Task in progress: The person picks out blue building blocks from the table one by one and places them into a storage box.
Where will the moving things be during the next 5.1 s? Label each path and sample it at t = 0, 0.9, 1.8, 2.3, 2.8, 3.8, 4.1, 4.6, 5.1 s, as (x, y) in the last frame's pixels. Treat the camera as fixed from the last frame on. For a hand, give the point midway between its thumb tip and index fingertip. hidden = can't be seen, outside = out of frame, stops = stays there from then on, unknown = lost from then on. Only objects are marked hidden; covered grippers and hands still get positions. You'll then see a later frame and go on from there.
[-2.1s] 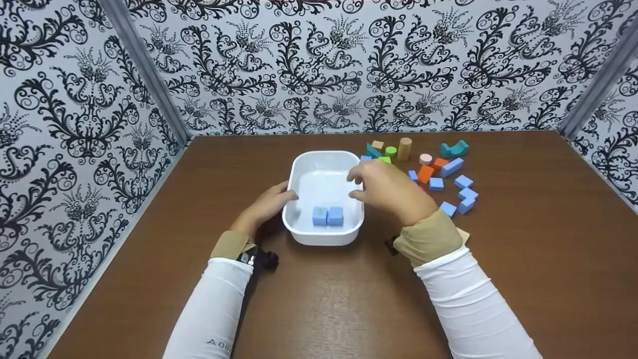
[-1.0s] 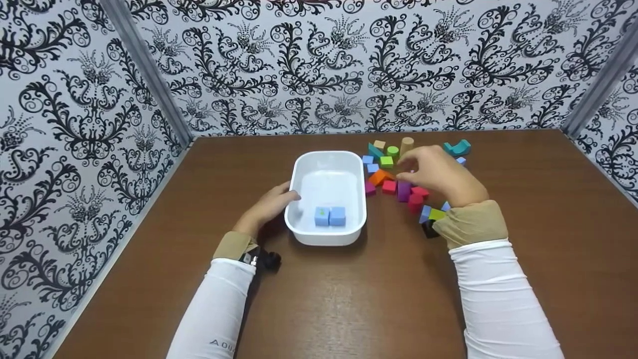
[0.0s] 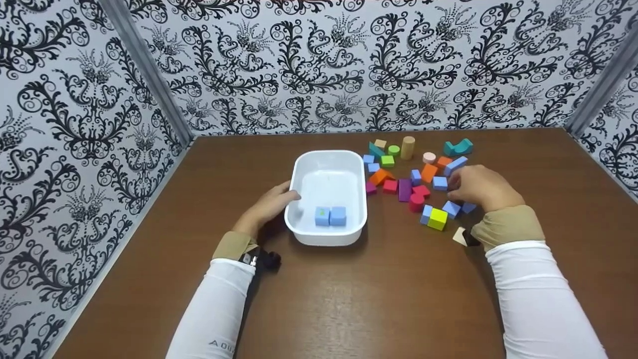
light blue flat block: hidden (464, 196) (459, 197) (461, 189) (447, 181) (370, 192) (355, 201) (342, 212) (344, 210)
right hand: (450, 195) (470, 202) (458, 201) (460, 194) (437, 187) (366, 194) (351, 206) (339, 218) (341, 218)

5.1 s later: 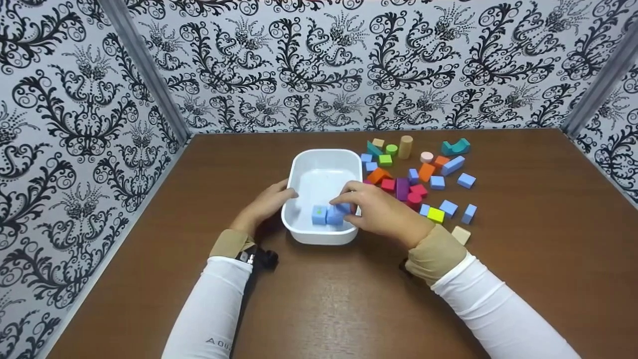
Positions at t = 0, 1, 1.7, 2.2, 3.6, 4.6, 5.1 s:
light blue flat block: (342, 208) (342, 209) (344, 226) stops
right hand: (339, 216) (340, 216) (347, 211) (371, 198) (405, 199) (415, 205) (419, 212)

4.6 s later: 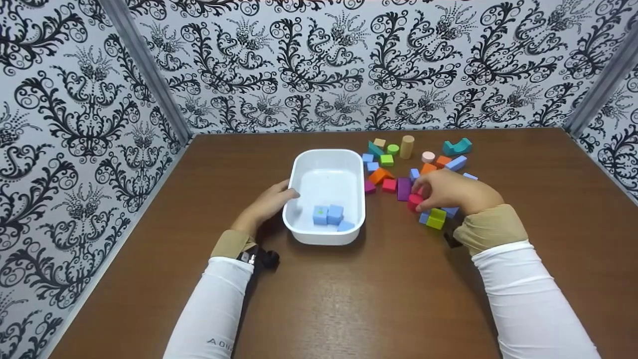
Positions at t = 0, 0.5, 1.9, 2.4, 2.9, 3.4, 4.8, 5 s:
light blue flat block: (424, 217) (426, 219) (400, 188) (370, 192) (348, 209) stops
right hand: (417, 205) (421, 213) (398, 194) (367, 196) (347, 215) (346, 217) (421, 195) (453, 196)

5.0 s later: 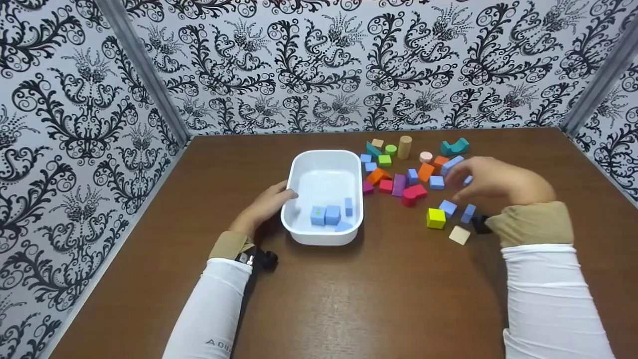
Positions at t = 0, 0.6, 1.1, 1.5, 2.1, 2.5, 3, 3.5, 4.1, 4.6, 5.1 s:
light blue flat block: (468, 213) (468, 213) (467, 212) (468, 204) (468, 195) (453, 182) (408, 182) (379, 188) (371, 193) (370, 198) (371, 199)
right hand: (451, 196) (472, 204) (468, 217) (467, 215) (469, 204) (448, 190) (407, 189) (379, 194) (371, 197) (369, 202) (370, 204)

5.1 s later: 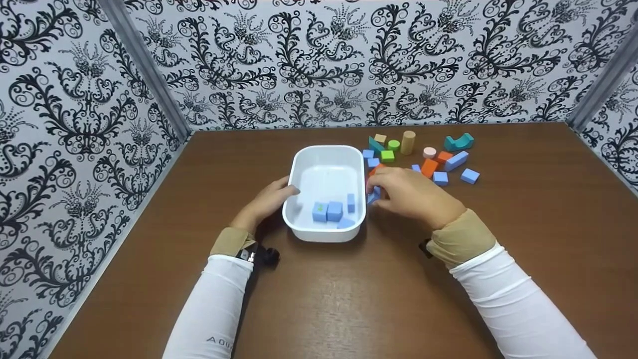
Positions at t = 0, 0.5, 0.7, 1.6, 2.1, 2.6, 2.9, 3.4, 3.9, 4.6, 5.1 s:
light blue flat block: (374, 195) (375, 200) (375, 202) (372, 181) (345, 209) (343, 214) (344, 216) (343, 217) (348, 224) stops
right hand: (372, 201) (373, 207) (373, 210) (369, 187) (344, 215) (342, 218) (341, 218) (340, 219) (381, 180) (455, 207) (447, 205)

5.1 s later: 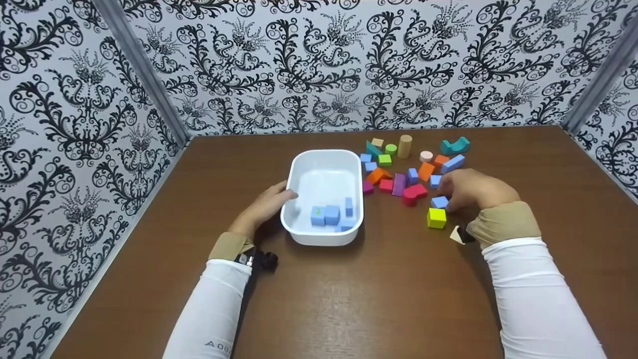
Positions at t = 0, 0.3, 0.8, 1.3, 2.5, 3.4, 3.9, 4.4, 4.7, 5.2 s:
light blue flat block: (440, 202) (437, 201) (439, 190) (430, 180) (335, 200) (324, 223) stops
right hand: (444, 208) (436, 207) (441, 198) (425, 189) (331, 206) (321, 227) (322, 229) (322, 228) (324, 228) (324, 219)

